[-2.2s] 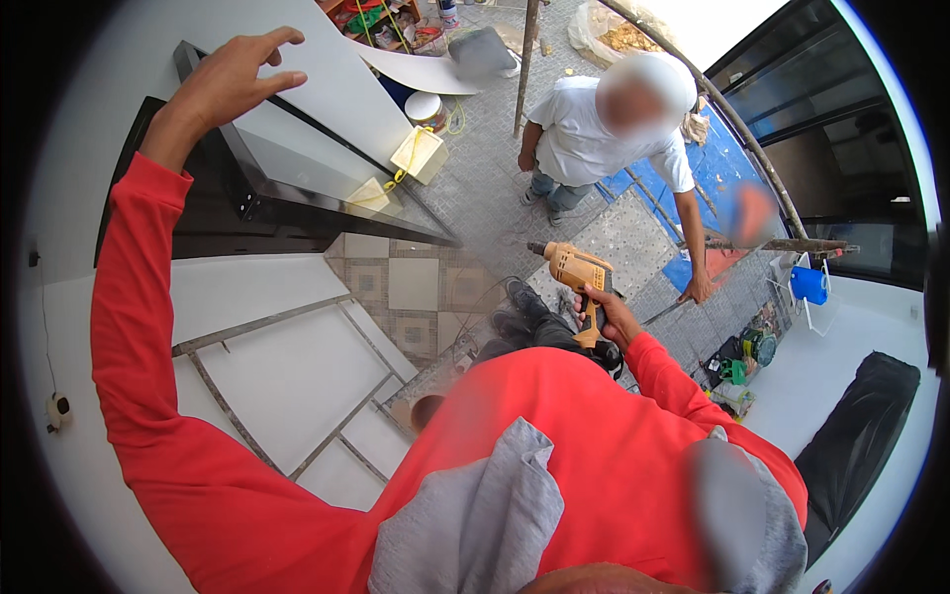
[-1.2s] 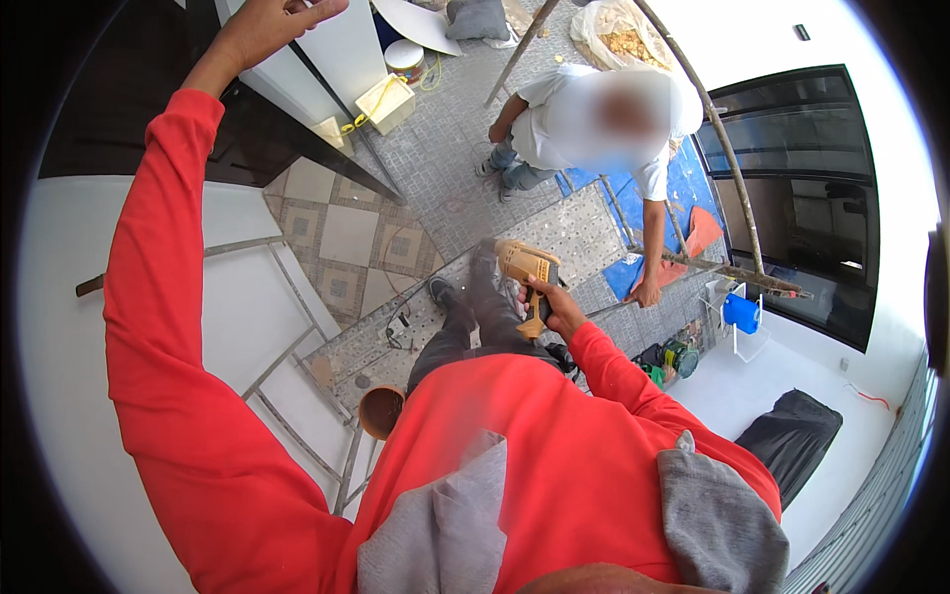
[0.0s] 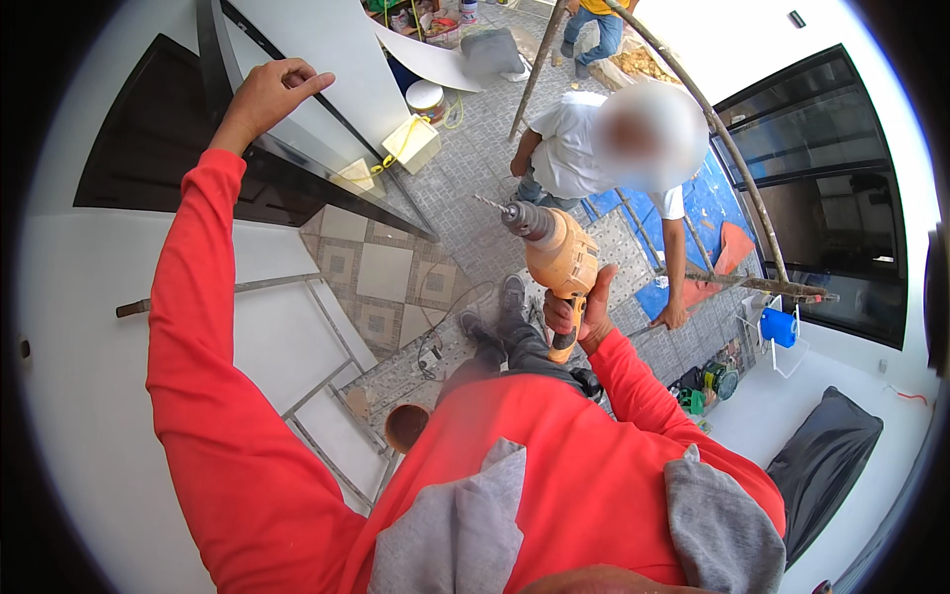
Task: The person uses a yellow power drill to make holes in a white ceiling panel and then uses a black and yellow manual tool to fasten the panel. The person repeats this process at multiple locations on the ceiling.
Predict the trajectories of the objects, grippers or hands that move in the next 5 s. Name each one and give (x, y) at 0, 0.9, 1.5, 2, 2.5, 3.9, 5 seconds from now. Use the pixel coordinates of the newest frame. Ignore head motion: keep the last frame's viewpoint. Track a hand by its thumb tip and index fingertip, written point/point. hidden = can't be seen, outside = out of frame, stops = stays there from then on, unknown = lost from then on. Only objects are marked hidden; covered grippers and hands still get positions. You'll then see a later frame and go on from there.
yellow power drill: (561, 257) (566, 267) stops
right hand: (617, 265)/(546, 276) (616, 278)/(554, 288) (614, 280)/(551, 287) stops

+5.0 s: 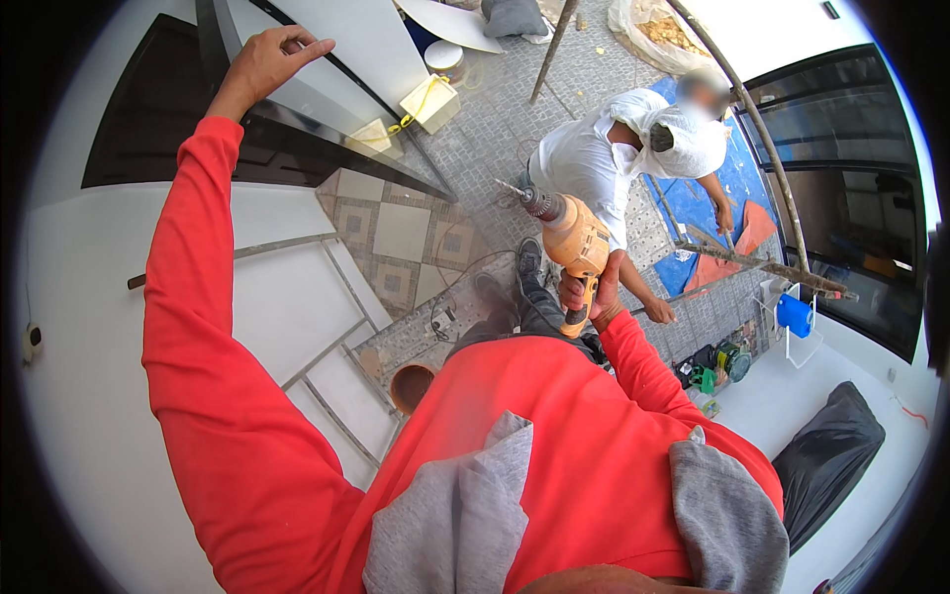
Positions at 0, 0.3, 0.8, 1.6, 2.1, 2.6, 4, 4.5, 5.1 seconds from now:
yellow power drill: (574, 238) (575, 236) (576, 234) (567, 235) (546, 242) (543, 253) (544, 282) (545, 285) (543, 290)
left hand: (330, 48)/(307, 50) (331, 47)/(306, 48) (331, 47)/(307, 48) (332, 51)/(309, 48) (542, 247)/(538, 173) (540, 244)/(536, 207) (543, 267)/(537, 239) (550, 268)/(533, 246) (556, 264)/(524, 251)
right hand: (625, 250)/(563, 252) (626, 248)/(563, 252) (626, 244)/(563, 250) (613, 239)/(553, 247) (586, 232)/(523, 246) (565, 234)/(525, 265) (558, 250)/(526, 289) (551, 260)/(525, 296) (545, 267)/(524, 301)

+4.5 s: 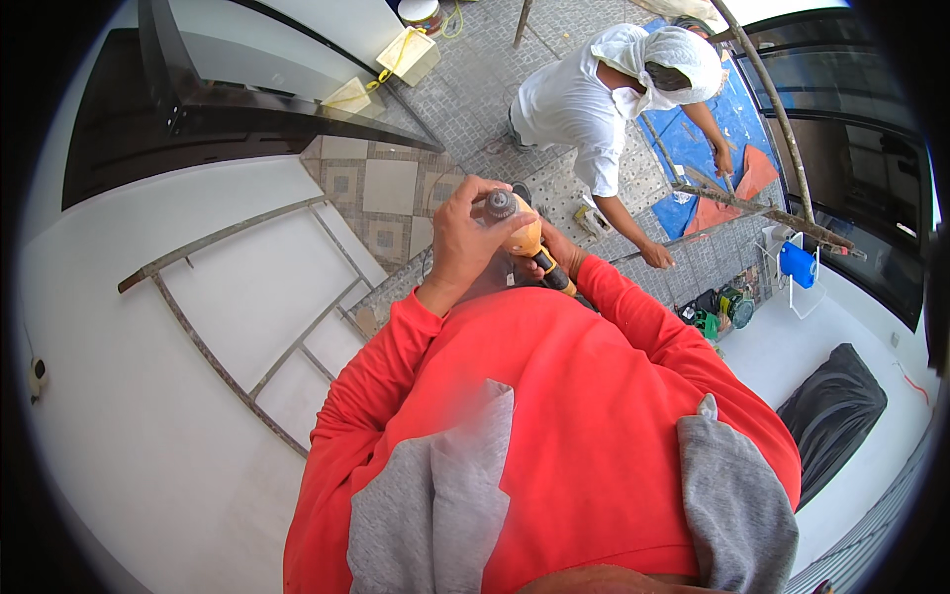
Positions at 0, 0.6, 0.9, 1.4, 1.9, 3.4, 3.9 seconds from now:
yellow power drill: (521, 233) (520, 239) (515, 240) (510, 243) stops
left hand: (524, 214)/(503, 192) (531, 211)/(494, 198) (531, 206)/(483, 202) (522, 202)/(483, 191) (518, 211)/(475, 206) stops
right hand: (526, 207)/(503, 246) (520, 214)/(503, 251) (516, 218)/(495, 248) (512, 235)/(490, 250) (510, 237)/(487, 252) (503, 251)/(483, 261) (505, 258)/(485, 262)

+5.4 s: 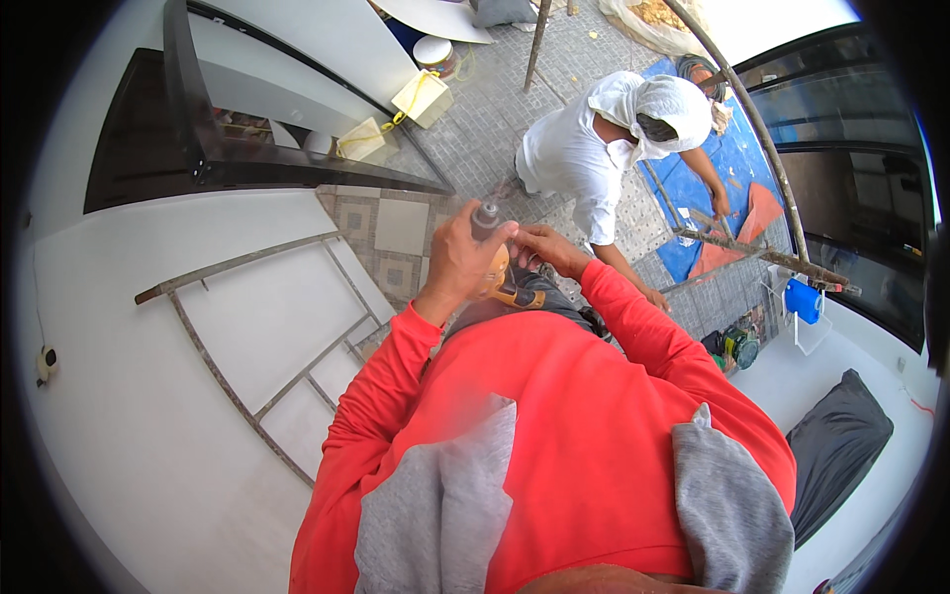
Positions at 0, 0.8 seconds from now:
yellow power drill: (494, 266) (446, 280)
left hand: (514, 227)/(485, 215) (460, 234)/(431, 220)
right hand: (509, 240)/(503, 241) outside

